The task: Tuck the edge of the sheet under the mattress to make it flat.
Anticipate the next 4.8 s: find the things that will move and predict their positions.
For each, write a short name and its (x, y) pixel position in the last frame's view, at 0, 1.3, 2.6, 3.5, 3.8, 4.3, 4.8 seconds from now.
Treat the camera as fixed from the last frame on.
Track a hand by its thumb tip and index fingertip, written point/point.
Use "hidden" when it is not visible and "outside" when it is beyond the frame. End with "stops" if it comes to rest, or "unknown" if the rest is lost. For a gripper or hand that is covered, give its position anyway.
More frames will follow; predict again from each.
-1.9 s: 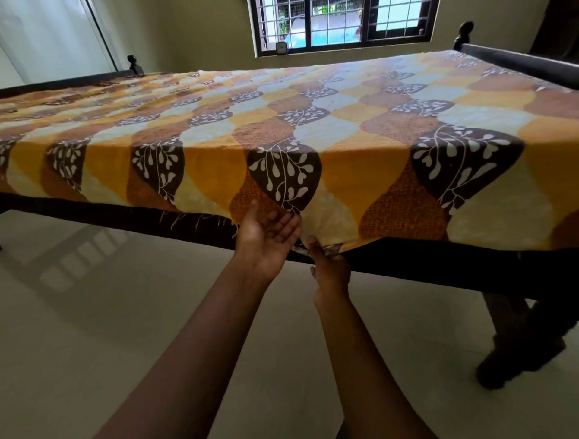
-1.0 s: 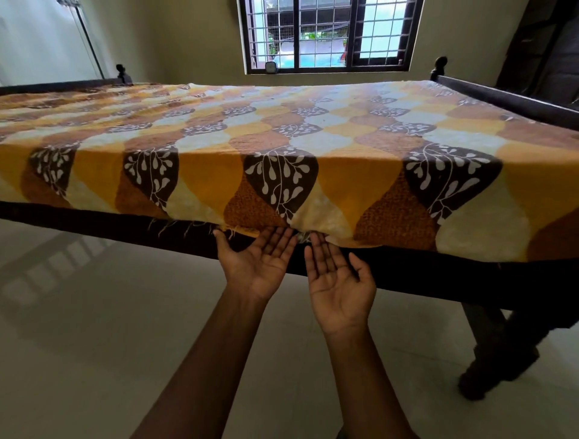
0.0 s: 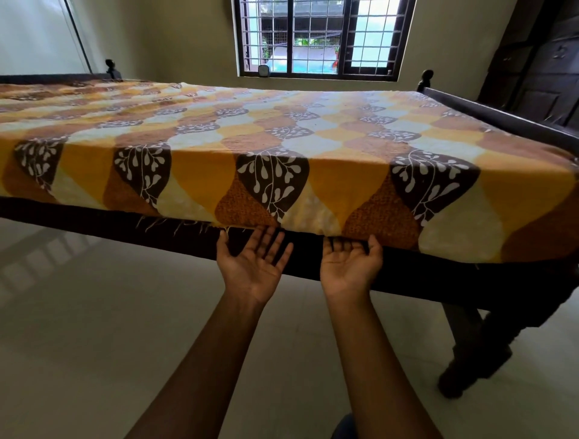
orange and brown patterned bedsheet: (276, 143) (246, 148) (237, 145) (216, 145) (219, 144) (191, 149) (191, 149)
left hand: (232, 228)/(269, 224) (96, 224)/(138, 212) (147, 225)/(205, 210) (84, 225)/(145, 204) (141, 205)/(184, 210) (126, 260)/(139, 251) (92, 300)/(96, 302)
right hand: (368, 235)/(349, 221) (272, 235)/(262, 225) (275, 217)/(258, 215) (235, 226)/(227, 216) (237, 224)/(225, 213) (170, 256)/(160, 254) (156, 272)/(161, 279)

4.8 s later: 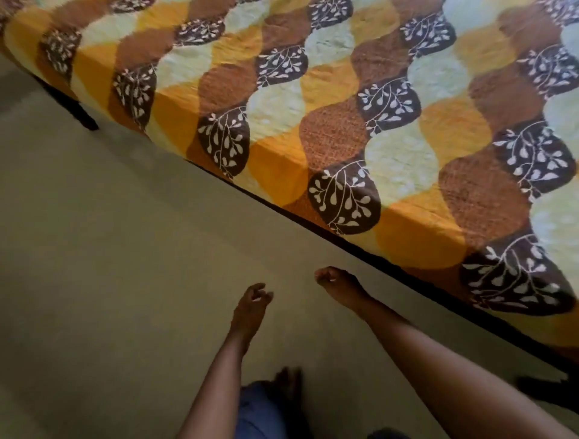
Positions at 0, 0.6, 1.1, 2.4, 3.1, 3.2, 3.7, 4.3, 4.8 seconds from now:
orange and brown patterned bedsheet: (335, 100) (335, 100) (335, 100) outside outside outside outside outside outside
left hand: (268, 290)/(266, 284) outside outside outside outside outside outside outside outside
right hand: (316, 274)/(315, 272) outside unknown

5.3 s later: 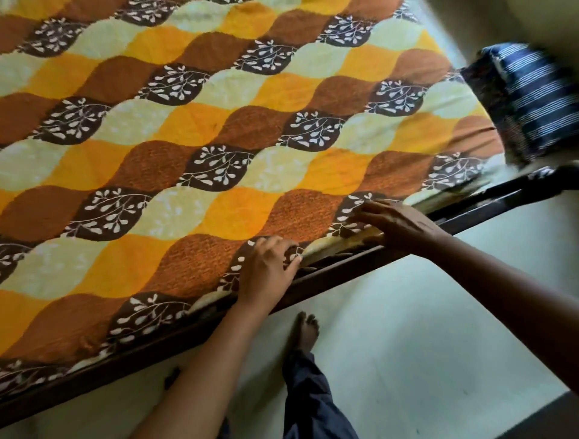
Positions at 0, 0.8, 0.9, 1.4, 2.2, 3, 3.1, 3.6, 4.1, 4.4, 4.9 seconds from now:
orange and brown patterned bedsheet: (217, 154) (258, 145) (257, 148) (237, 125) (321, 107) (330, 85) (337, 74) (373, 81) (406, 94) (420, 88) (429, 85)
left hand: (302, 257)/(297, 239) (328, 244)/(317, 270) (326, 248)/(319, 264) (339, 254)/(340, 243) (443, 203)/(447, 185) (467, 188)/(453, 192) (472, 175)/(459, 178) (493, 175)/(482, 145) (490, 182)/(473, 156) (504, 164)/(481, 142) (502, 175)/(486, 132)
right hand: (366, 240)/(355, 225) (375, 234)/(367, 235) (376, 233)/(372, 237) (432, 222)/(423, 211) (485, 200)/(460, 177) (475, 187)/(461, 190) (479, 173)/(468, 178) (508, 147)/(508, 154) (496, 167)/(494, 174) (503, 167)/(498, 171) (510, 171)/(498, 155)

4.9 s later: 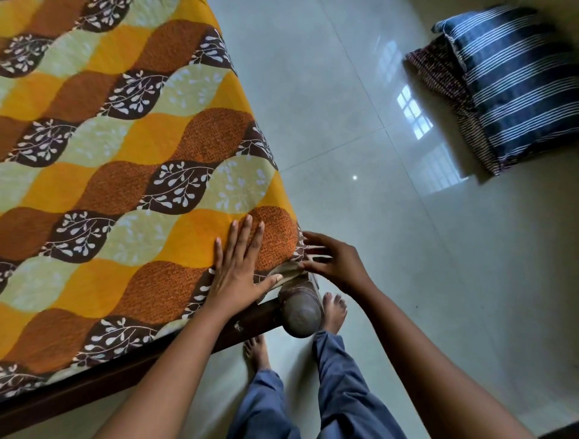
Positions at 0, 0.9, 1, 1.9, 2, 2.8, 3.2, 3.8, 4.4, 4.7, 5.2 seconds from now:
orange and brown patterned bedsheet: (127, 190) (40, 114) (40, 114) (40, 114) (40, 114) (86, 122) (108, 132) (119, 143) (102, 139) (26, 94) (26, 94)
left hand: (280, 275)/(260, 221) (251, 292)/(252, 275) (251, 305)/(252, 284) (342, 93)/(322, 96) (313, 70)/(297, 78) (204, 60)/(185, 73) (199, 58)/(171, 66) (198, 57)/(169, 60) (205, 63)/(182, 75) (196, 21)/(197, 47) outside
right hand: (297, 267)/(301, 237) (316, 262)/(308, 254) (330, 279)/(323, 268) (459, 29)/(441, 41) outside/(411, 4) (138, 33)/(128, 32) outside (204, 23)/(211, 59) (207, 44)/(214, 53) outside outside

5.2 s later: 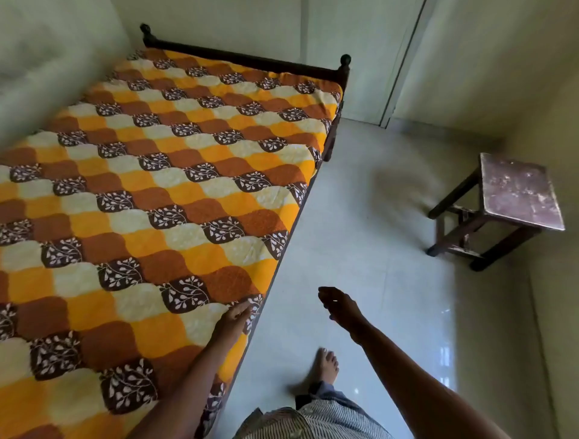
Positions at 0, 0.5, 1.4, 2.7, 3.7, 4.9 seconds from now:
orange and brown patterned bedsheet: (149, 213) (149, 213) (224, 183) (233, 178) (216, 165) (216, 165)
left hand: (257, 310)/(254, 306) (281, 214)/(274, 211) (270, 162)/(264, 159) (298, 160)/(291, 152) (296, 161)/(291, 159) unknown
right hand: (319, 296)/(317, 292) (336, 198)/(332, 199) (253, 144)/(250, 139) (305, 149)/(308, 141) (319, 166)/(316, 166) (356, 54)/(352, 61)

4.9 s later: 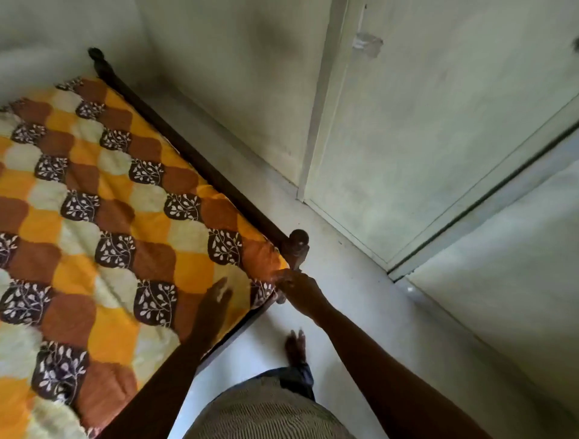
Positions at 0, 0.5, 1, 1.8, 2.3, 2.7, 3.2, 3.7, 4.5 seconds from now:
orange and brown patterned bedsheet: (104, 258) (104, 258) (104, 258) (110, 286) (112, 283) (116, 279) (121, 285) (107, 275) (104, 306)
right hand: (277, 277)/(274, 276) (265, 197)/(266, 206) (226, 172)/(218, 177) (135, 224)/(112, 240) (189, 196)/(180, 212) (189, 183)/(183, 198) (121, 263)/(98, 281) (198, 221)/(187, 238) (207, 296)/(184, 319)

